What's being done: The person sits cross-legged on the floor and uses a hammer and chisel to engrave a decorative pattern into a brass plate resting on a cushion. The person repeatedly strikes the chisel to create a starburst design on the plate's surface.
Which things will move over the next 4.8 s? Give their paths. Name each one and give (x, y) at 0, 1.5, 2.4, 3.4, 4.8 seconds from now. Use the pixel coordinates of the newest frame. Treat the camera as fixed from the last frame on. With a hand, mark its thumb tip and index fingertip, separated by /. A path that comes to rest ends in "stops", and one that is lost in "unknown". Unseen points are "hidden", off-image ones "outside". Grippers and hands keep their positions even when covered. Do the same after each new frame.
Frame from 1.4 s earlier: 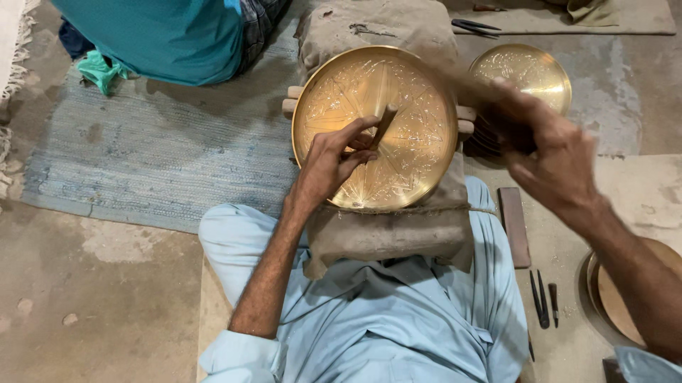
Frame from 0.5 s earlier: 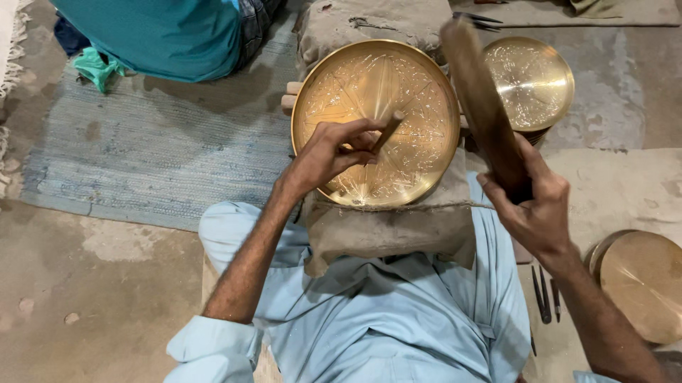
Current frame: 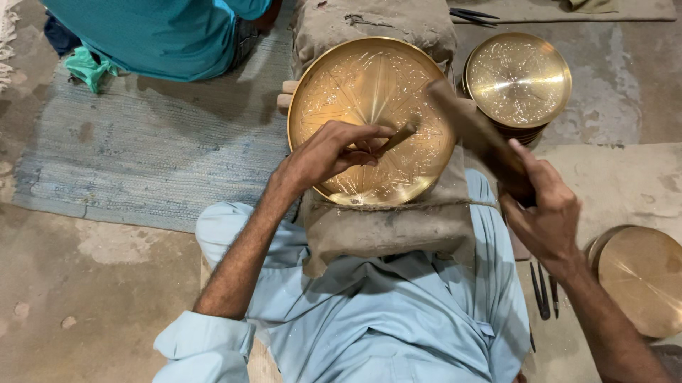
small metal chisel: (393, 140) (373, 132) (380, 129) (394, 136) (408, 175)
long wooden mallet stick: (483, 143) (467, 101) (474, 97) (498, 138) (519, 190)
left hand: (373, 161)/(395, 132) (364, 159)/(369, 124) (374, 156)/(377, 120) (377, 160)/(393, 124) (379, 167)/(405, 165)
right hand: (505, 184)/(516, 138) (512, 140)/(505, 95) (510, 150)/(506, 92) (503, 167)/(507, 121) (492, 183)/(501, 177)

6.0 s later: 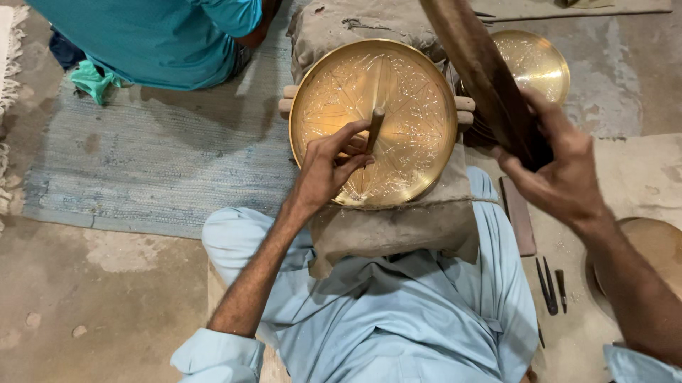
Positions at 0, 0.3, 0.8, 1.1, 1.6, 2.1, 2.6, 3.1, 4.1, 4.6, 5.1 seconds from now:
small metal chisel: (374, 131) (372, 132) (376, 135) (378, 136) (380, 137) (382, 139) (393, 143) (402, 150) (403, 185) (334, 112) (360, 133)
long wooden mallet stick: (487, 80) (451, 94) (455, 90) (473, 73) (447, 119) (450, 128) (461, 152) (468, 173) (448, 237) (516, 170) (472, 77)
left hand: (370, 158)/(373, 123) (371, 157)/(371, 121) (370, 159)/(374, 128) (372, 162)/(376, 125) (372, 161)/(376, 127) (373, 165)/(378, 127) (379, 168)/(392, 131) (380, 173)/(404, 139) (374, 179)/(394, 177) (344, 143)/(338, 106) (364, 166)/(360, 121)
right hand: (496, 146)/(518, 88) (492, 128)/(488, 75) (487, 130)/(486, 75) (488, 148)/(506, 72) (510, 151)/(492, 109) (513, 168)/(492, 124) (505, 209)/(503, 161) (479, 232)/(496, 184) (437, 281)/(456, 257) (477, 208)/(500, 187) (454, 128)/(472, 99)

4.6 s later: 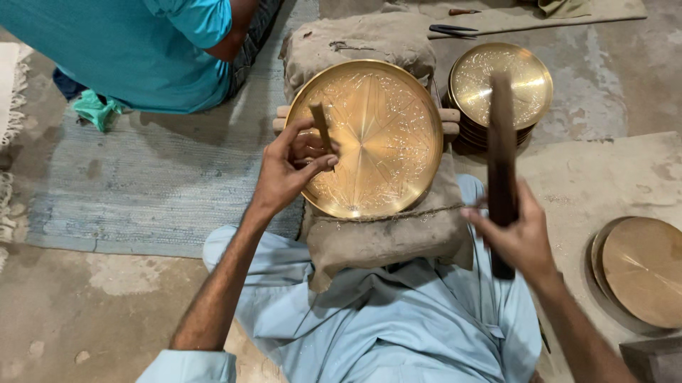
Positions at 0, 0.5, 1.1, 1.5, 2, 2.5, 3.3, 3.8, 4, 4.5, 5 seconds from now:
small metal chisel: (322, 128) (348, 147) (397, 164) (410, 174) (410, 179) (413, 187) (409, 184) (409, 191) (405, 177) (380, 154) (343, 150)
long wooden mallet stick: (502, 176) (453, 88) (494, 158) (512, 187) (490, 206) (516, 225) (481, 208) (513, 224) (528, 198) (510, 111) (431, 83)
left hand: (333, 157)/(325, 122) (353, 177)/(347, 135) (385, 185)/(401, 152) (384, 190)/(412, 163) (386, 194)/(413, 170) (387, 189)/(412, 177) (384, 194)/(408, 178) (386, 188)/(410, 180) (382, 189)/(407, 163) (370, 178)/(378, 144) (356, 172)/(337, 144)
right hand: (467, 214)/(489, 193) (439, 137)/(456, 109) (482, 209)/(510, 164) (499, 219)/(530, 181) (496, 232)/(517, 196) (490, 236)/(493, 220) (491, 242)/(504, 198) (490, 235)/(495, 221) (491, 220)/(512, 206) (493, 168)/(521, 107) (455, 112)/(437, 60)

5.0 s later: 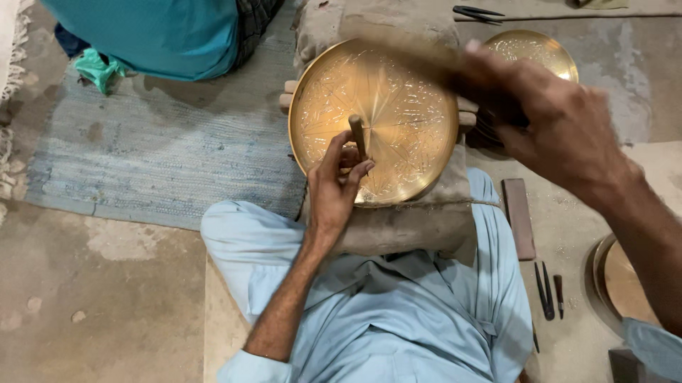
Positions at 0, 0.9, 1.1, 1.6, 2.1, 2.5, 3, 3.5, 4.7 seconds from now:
small metal chisel: (358, 138) (360, 136) (367, 141) (374, 139) (384, 146) (390, 151) (376, 145) (354, 143) (376, 138)
long wooden mallet stick: (464, 74) (469, 88) (484, 110) (494, 125) (501, 152) (509, 151) (486, 133) (475, 108) (490, 74)
left hand: (370, 162)/(352, 131) (372, 160)/(356, 128) (374, 161)/(365, 129) (377, 164)/(368, 131) (374, 171)/(384, 138) (376, 176)/(391, 142) (373, 169)/(371, 133) (370, 166)/(351, 140) (381, 165)/(373, 130)
right hand: (485, 108)/(474, 49) (515, 117)/(482, 59) (514, 118)/(475, 87) (533, 140)/(488, 98) (528, 179)/(504, 127) (524, 181)/(509, 132) (524, 151)/(489, 111) (487, 141)/(456, 91) (516, 128)/(513, 55)

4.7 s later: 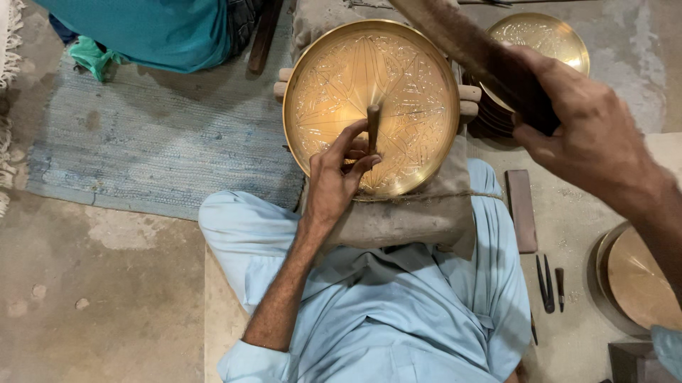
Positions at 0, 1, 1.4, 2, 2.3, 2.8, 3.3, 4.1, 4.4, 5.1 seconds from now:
small metal chisel: (373, 130) (378, 130) (378, 130) (396, 143) (408, 157) (408, 162) (388, 143) (364, 129) (364, 128) (371, 130)
long wooden mallet stick: (492, 64) (488, 81) (482, 94) (486, 149) (483, 168) (486, 188) (484, 191) (475, 72) (460, 66) (471, 74)
left hand: (378, 158)/(370, 121) (379, 160)/(375, 123) (379, 162)/(375, 125) (381, 167)/(392, 132) (382, 176)/(407, 146) (382, 176)/(408, 151) (373, 169)/(398, 140) (372, 158)/(361, 119) (370, 157)/(361, 123) (375, 161)/(367, 121)
right hand: (518, 122)/(516, 44) (528, 135)/(519, 62) (516, 132)/(499, 68) (508, 182)/(494, 129) (509, 203)/(511, 155) (502, 221)/(513, 176) (505, 220)/(505, 179) (512, 127)/(505, 53) (500, 109)/(484, 42) (507, 119)/(496, 54)

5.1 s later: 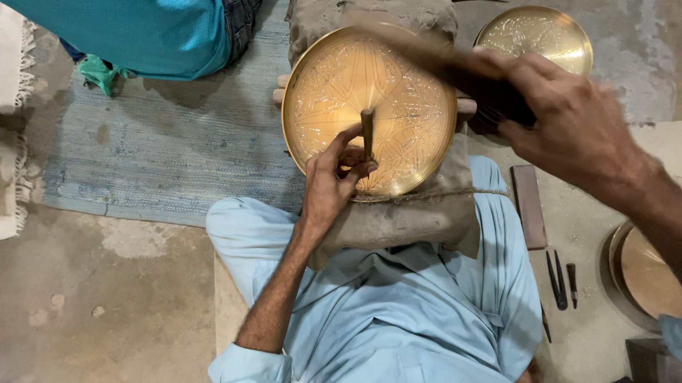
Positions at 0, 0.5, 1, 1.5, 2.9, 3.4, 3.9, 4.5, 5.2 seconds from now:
small metal chisel: (368, 135) (371, 137) (396, 152) (408, 176) (406, 179) (405, 179) (387, 153) (342, 146) (363, 140)
long wooden mallet stick: (464, 74) (472, 83) (508, 150) (524, 207) (477, 216) (474, 216) (479, 164) (451, 64) (490, 121)
left hand: (373, 165)/(362, 126) (373, 167)/(366, 126) (379, 182)/(395, 141) (375, 185)/(411, 167) (382, 184)/(411, 172) (373, 180)/(403, 166) (364, 180)/(384, 140) (356, 170)/(337, 141) (366, 172)/(359, 133)
right hand: (503, 117)/(487, 53) (507, 119)/(491, 61) (511, 186)/(526, 125) (505, 224)/(537, 188) (488, 256)/(499, 217) (488, 259)/(500, 216) (506, 211)/(506, 153) (481, 117)/(464, 40) (509, 138)/(471, 100)

